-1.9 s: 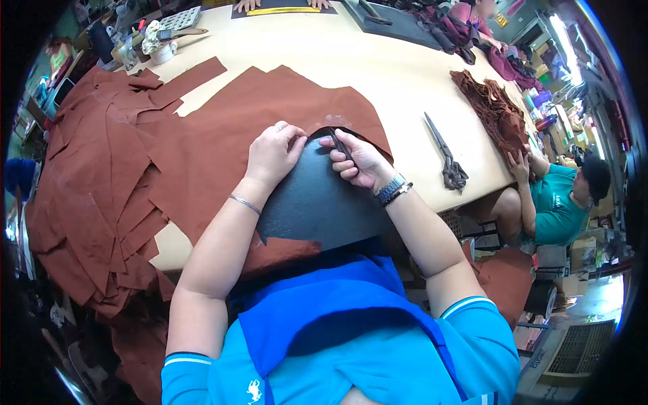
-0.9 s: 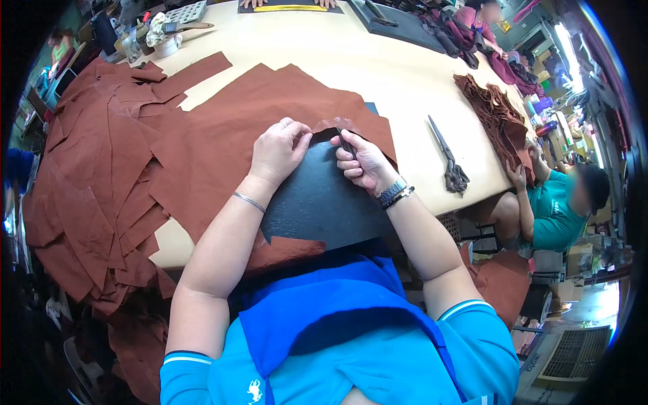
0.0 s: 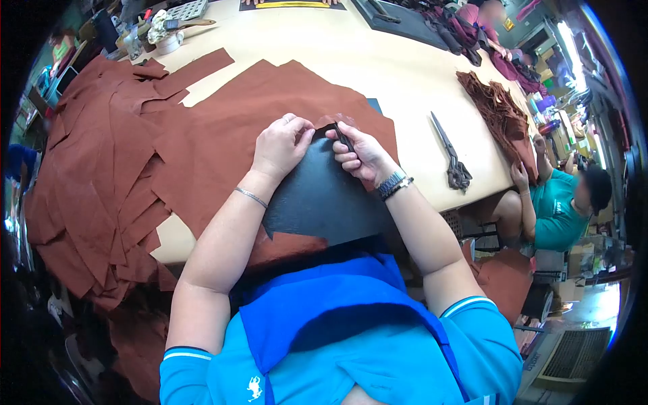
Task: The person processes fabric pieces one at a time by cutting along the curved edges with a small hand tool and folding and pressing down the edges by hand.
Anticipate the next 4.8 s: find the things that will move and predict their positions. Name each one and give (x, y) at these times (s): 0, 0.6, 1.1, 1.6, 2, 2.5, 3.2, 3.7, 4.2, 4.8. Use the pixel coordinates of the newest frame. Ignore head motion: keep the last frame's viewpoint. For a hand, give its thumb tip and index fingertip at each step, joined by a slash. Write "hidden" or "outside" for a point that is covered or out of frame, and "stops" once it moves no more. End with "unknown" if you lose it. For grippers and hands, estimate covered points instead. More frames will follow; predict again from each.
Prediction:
rust-brown fabric piece with curved cutout: (231, 127) (247, 118) (252, 116) (254, 116) (253, 116) (252, 115) (251, 143) (261, 198) (284, 192) (288, 201)
small black thread snips: (344, 139) (360, 149) (347, 141) (352, 148) (354, 150) (395, 148) (435, 148) stops
left hand: (310, 130)/(307, 129) (317, 141)/(311, 137) (314, 137)/(307, 138) (314, 138)/(307, 139) (315, 139)/(308, 139) (314, 141)/(307, 138) (287, 116)/(246, 88) (270, 212)/(245, 164) (343, 192)/(331, 170) (314, 167)/(322, 165)
right hand: (342, 124)/(332, 136) (359, 136)/(344, 147) (343, 126)/(332, 136) (348, 131)/(336, 143) (351, 132)/(337, 146) (364, 133)/(349, 144) (329, 193)/(338, 153) (374, 187)/(374, 168) (424, 121)/(415, 100) (356, 179)/(353, 173)

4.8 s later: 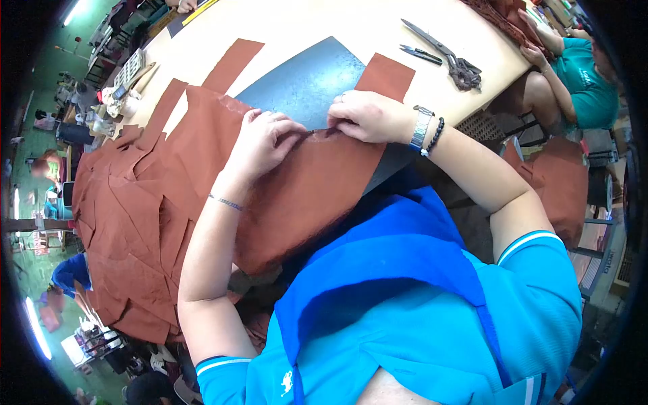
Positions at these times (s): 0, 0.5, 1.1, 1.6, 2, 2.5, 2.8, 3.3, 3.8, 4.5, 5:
rust-brown fabric piece with curved cutout: (283, 182) (288, 185) (266, 184) (270, 181) (286, 172) (308, 169) (323, 162) (328, 167) (326, 174) (323, 175) (308, 194)
left hand: (294, 137)/(301, 131) (283, 140)/(299, 135) (269, 130)/(281, 124) (264, 118)/(269, 107) (267, 170)/(239, 143) (315, 219)/(274, 174) (327, 214)/(291, 185) (309, 115)/(303, 113) (293, 142)/(292, 136) (294, 142)/(293, 136) (273, 176)/(275, 165)
right hand: (341, 128)/(336, 124) (346, 138)/(339, 131) (330, 145)/(315, 132) (329, 148)/(314, 133) (359, 122)/(361, 90) (369, 70)/(363, 58) (312, 45)/(300, 32) (323, 115)/(312, 98) (325, 117)/(312, 107) (329, 116)/(327, 83) (313, 172)/(296, 134)

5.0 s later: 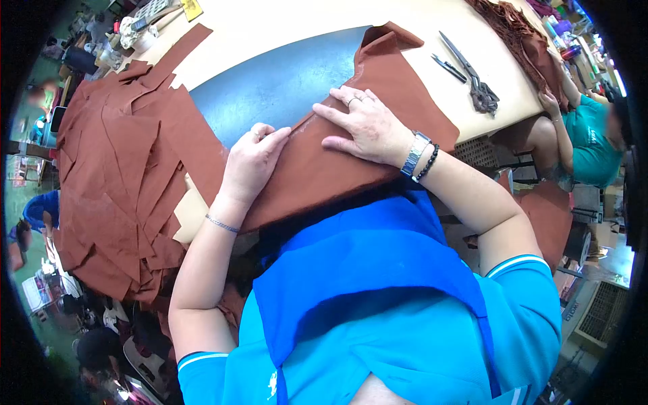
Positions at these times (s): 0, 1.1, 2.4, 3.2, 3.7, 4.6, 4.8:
rust-brown fabric piece with curved cutout: (314, 167) (276, 185) (265, 187) (348, 140) (347, 141) (295, 169) (222, 206)
left hand: (283, 140)/(288, 130) (246, 165)/(254, 157) (213, 163)/(218, 159) (238, 172)/(245, 169) (235, 171)/(242, 168) (241, 210)/(230, 208) (140, 252)/(145, 231)
right hand: (325, 146)/(317, 105) (285, 189)/(274, 141) (266, 208)/(247, 156) (286, 176)/(276, 158) (283, 177)/(265, 165) (283, 190)/(265, 147) (278, 144)/(261, 106)

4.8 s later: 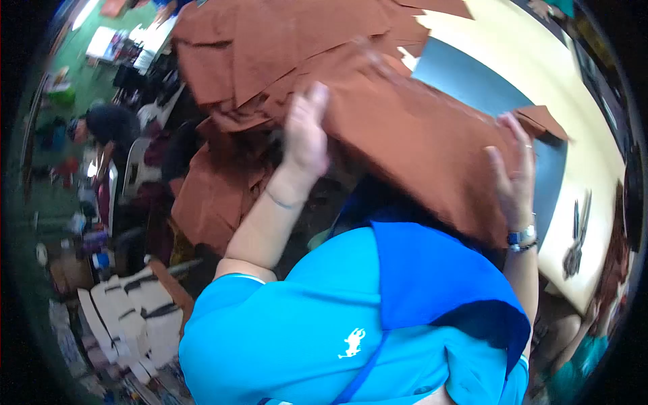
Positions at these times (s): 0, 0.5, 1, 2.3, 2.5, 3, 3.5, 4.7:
rust-brown fabric piece with curved cutout: (415, 137) (129, 195) (219, 200) hidden hidden hidden hidden hidden
rust-brown fabric piece with curved cutout: hidden (264, 52) (264, 52) (474, 109) (465, 114) (468, 111) (594, 143) (516, 89)
small black thread snips: (576, 220) (576, 220) (576, 220) (576, 220) (576, 220) (576, 220) hidden (572, 166)
left hand: (308, 86)/(322, 79) (69, 204)/(69, 200) (214, 142)/(209, 141) (464, 209)/(470, 187) (438, 195)/(446, 174) (400, 110)/(388, 104) (413, 6)/outside (461, 103)/(459, 95)
right hand: (489, 148)/(503, 117) (511, 142)/(517, 127) (508, 148)/(516, 133) (552, 144)/(558, 136) (550, 135)/(559, 129) (544, 111)/(551, 106) unknown

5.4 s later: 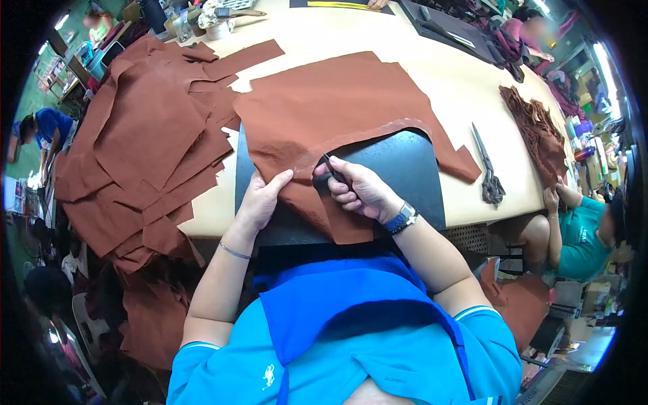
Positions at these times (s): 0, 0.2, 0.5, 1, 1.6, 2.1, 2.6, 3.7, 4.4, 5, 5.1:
rust-brown fabric piece with curved cutout: (334, 106) (334, 103) (335, 103) (336, 104) (336, 103) (344, 104) (331, 95) (327, 96) (322, 95) (324, 122) (320, 128)
small black thread snips: (335, 171) (337, 170) (336, 174) (339, 174) (335, 178) (369, 152) (366, 139) (385, 146) (381, 144) (475, 137) (475, 139)
right hand: (333, 158)/(319, 174) (335, 157)/(323, 174) (332, 159)/(321, 175) (336, 163)/(326, 180) (332, 164)/(323, 182) (353, 161)/(364, 151) (358, 142)/(360, 136) (389, 132)/(373, 139) (385, 130)/(371, 138) (468, 138)/(475, 133) (458, 133)/(467, 124)

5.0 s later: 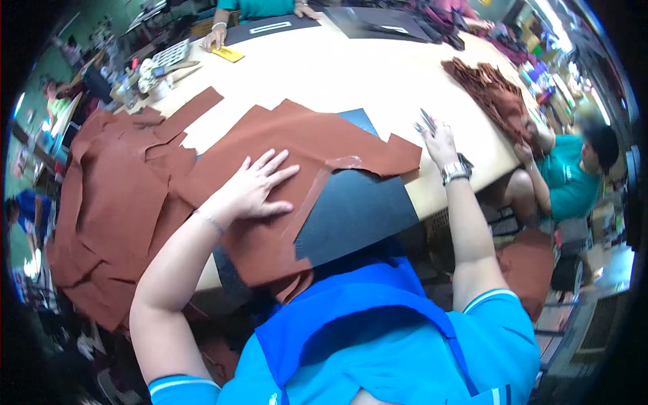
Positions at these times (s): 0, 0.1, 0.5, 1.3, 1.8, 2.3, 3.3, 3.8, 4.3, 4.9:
rust-brown fabric piece with curved cutout: (271, 157) (271, 163) (265, 170) (286, 205) (294, 202) (296, 204) (292, 203) (291, 202) (296, 204) (343, 213)
small black thread snips: (426, 122) (427, 124) (428, 135) stops
left hand: (290, 204)/(291, 164) (295, 173)/(280, 139) (272, 196)/(250, 144) (333, 197)/(329, 158) (349, 180)/(342, 164) (330, 163)/(337, 163) (303, 154)/(310, 154) (301, 153)/(310, 153) (270, 182)/(261, 159) (327, 210)/(318, 179)
right hand: (418, 125)/(425, 118) (404, 126)/(411, 113) (355, 200)/(363, 159) (407, 160)/(399, 142) (366, 164)/(354, 154) (366, 166)/(361, 162) (355, 179)/(345, 166) (340, 171)/(325, 160) (376, 179)/(376, 172) (345, 165)/(337, 153)

